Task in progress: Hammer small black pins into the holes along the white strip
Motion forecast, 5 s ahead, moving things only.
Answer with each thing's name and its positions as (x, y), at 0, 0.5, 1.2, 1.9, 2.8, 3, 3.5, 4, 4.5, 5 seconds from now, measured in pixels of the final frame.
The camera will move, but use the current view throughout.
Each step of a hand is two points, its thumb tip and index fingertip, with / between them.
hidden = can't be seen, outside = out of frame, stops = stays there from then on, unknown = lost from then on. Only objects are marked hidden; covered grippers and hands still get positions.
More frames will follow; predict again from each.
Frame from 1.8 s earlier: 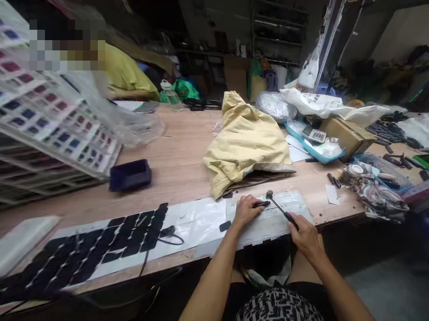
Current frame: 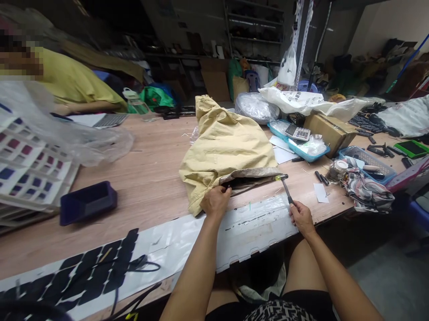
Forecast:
small hammer with black grip: (288, 192) (287, 191) (265, 216) (268, 217) (283, 193) (282, 192) (283, 192) (283, 193) (271, 210) (261, 223)
small black oblong piece: (225, 188) (249, 213) (246, 212) (248, 212) hidden hidden hidden hidden hidden hidden
left hand: (230, 189)/(226, 191) (250, 215)/(249, 209) (248, 215)/(248, 210) (248, 215)/(248, 210) (268, 264)/(265, 257) (250, 210)/(249, 206) (237, 184)/(232, 186) (247, 218)/(246, 215) stops
right hand: (290, 204)/(288, 207) (290, 204)/(287, 205) (277, 230)/(272, 220) (280, 226)/(276, 218) (287, 205)/(284, 206) (287, 205)/(284, 206) (287, 205)/(285, 206) (287, 205)/(285, 206) (279, 224)/(276, 216) (275, 234)/(268, 225)

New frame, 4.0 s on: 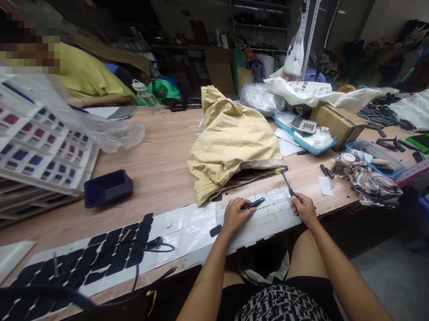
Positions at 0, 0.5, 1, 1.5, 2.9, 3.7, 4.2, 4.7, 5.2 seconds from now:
small hammer with black grip: (288, 185) (276, 201) (266, 213) (272, 208) (289, 184) (290, 185) (279, 197) (269, 211) (279, 196)
left hand: (253, 208)/(251, 205) (251, 207)/(251, 203) (251, 207)/(250, 203) (251, 207)/(251, 203) (237, 178)/(236, 173) (256, 205)/(256, 201) stops
right hand: (292, 196)/(289, 198) (283, 214)/(280, 207) (279, 223)/(273, 214) (284, 218)/(279, 210) (293, 196)/(291, 196) (293, 196)/(291, 197) (288, 212)/(285, 203) (284, 222)/(277, 214) (288, 209)/(286, 202)

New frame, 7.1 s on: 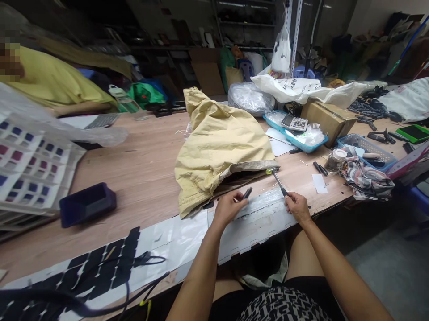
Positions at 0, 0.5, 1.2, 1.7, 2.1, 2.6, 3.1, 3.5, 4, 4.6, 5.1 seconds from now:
small hammer with black grip: (280, 184) (279, 185) (267, 210) (268, 208) (273, 194) (280, 183) (279, 184) (280, 183) (279, 184) (276, 192) (263, 214)
small black oblong piece: (246, 194) (251, 205) (248, 205) (249, 203) (250, 203) (256, 226) hidden hidden hidden hidden hidden
left hand: (246, 199)/(243, 199) (251, 207)/(249, 205) (249, 206)/(250, 202) (250, 206)/(250, 202) (250, 207)/(250, 203) (255, 228)/(255, 224) (253, 219)/(253, 212) (232, 179)/(227, 182) (245, 204)/(243, 203) (249, 207)/(249, 203) (249, 206)/(249, 203)
right hand: (285, 196)/(283, 196) (285, 199)/(283, 195) (281, 222)/(275, 215) (282, 221)/(276, 213) (282, 208)/(281, 200) (284, 197)/(283, 199) (283, 198)/(282, 198) (284, 197)/(282, 198) (284, 198)/(282, 198) (282, 209)/(281, 202) (278, 223)/(270, 213)

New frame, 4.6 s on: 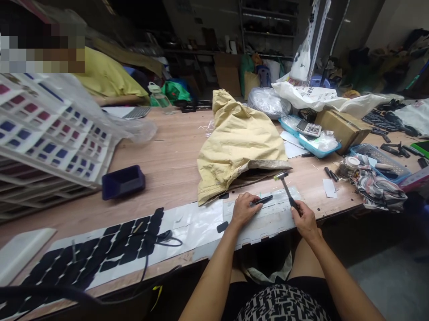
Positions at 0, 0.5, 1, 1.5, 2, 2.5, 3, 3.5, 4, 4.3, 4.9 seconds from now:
small hammer with black grip: (288, 192) (274, 211) (280, 205) (292, 186) (291, 186) (292, 186) (291, 186) (290, 193) (275, 208) stops
left hand: (260, 204)/(260, 200) (260, 203)/(260, 200) (260, 204)/(260, 199) (261, 208)/(260, 209) (273, 241)/(272, 237) (243, 176)/(240, 178) (256, 204)/(255, 201) (259, 205)/(259, 202) stops
right hand: (292, 208)/(291, 203) (287, 222)/(280, 211) (291, 217)/(286, 207) (295, 200)/(293, 197) (294, 201)/(292, 197) (295, 201)/(292, 199) (294, 201)/(292, 198) (293, 206)/(292, 200) (286, 221)/(281, 211) stops

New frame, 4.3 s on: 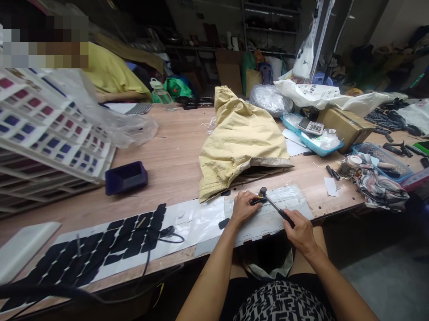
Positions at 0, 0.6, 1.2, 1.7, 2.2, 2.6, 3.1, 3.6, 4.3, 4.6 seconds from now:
small hammer with black grip: (276, 207) (275, 208) (279, 203) (296, 184) (295, 184) (295, 183) (296, 184) (296, 184) (275, 207) (279, 205)
small black oblong piece: hidden hidden hidden hidden hidden hidden (247, 176) (261, 202) stops
left hand: (261, 203)/(261, 199) (261, 201)/(261, 198) (260, 201)/(261, 197) (262, 208)/(262, 205) (274, 232)/(276, 223) (241, 176)/(241, 175) (248, 179)/(248, 176) (262, 204)/(261, 198) (261, 201)/(262, 199) (261, 201)/(262, 199)
right hand: (287, 219)/(281, 210) (288, 219)/(281, 209) (290, 215)/(285, 205) (299, 195)/(297, 195) (297, 196)/(296, 194) (298, 196)/(296, 195) (298, 197)/(296, 195) (298, 196)/(296, 194) (288, 219)/(282, 209) (291, 217)/(285, 207)

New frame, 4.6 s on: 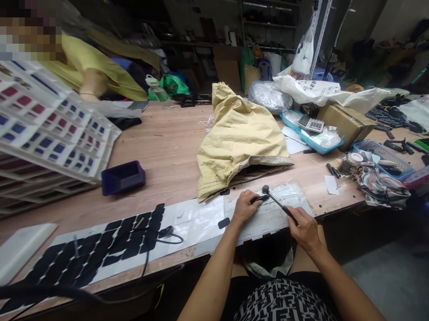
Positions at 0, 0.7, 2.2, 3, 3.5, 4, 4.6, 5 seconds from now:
small hammer with black grip: (279, 204) (297, 182) (296, 184) (296, 183) (287, 199) (277, 209) (287, 195) (305, 180)
left hand: (261, 200)/(262, 198) (260, 198)/(260, 203) (242, 178)/(241, 176) (261, 202)/(259, 196) (262, 203)/(262, 199) (262, 203)/(260, 202) (262, 203)/(261, 201) (259, 198)/(260, 204)
right hand: (292, 216)/(286, 206) (299, 195)/(297, 195) (298, 197)/(296, 196) (298, 196)/(296, 196) (295, 212)/(292, 204) (290, 219)/(285, 211) (297, 208)/(294, 200) (306, 192)/(304, 196)

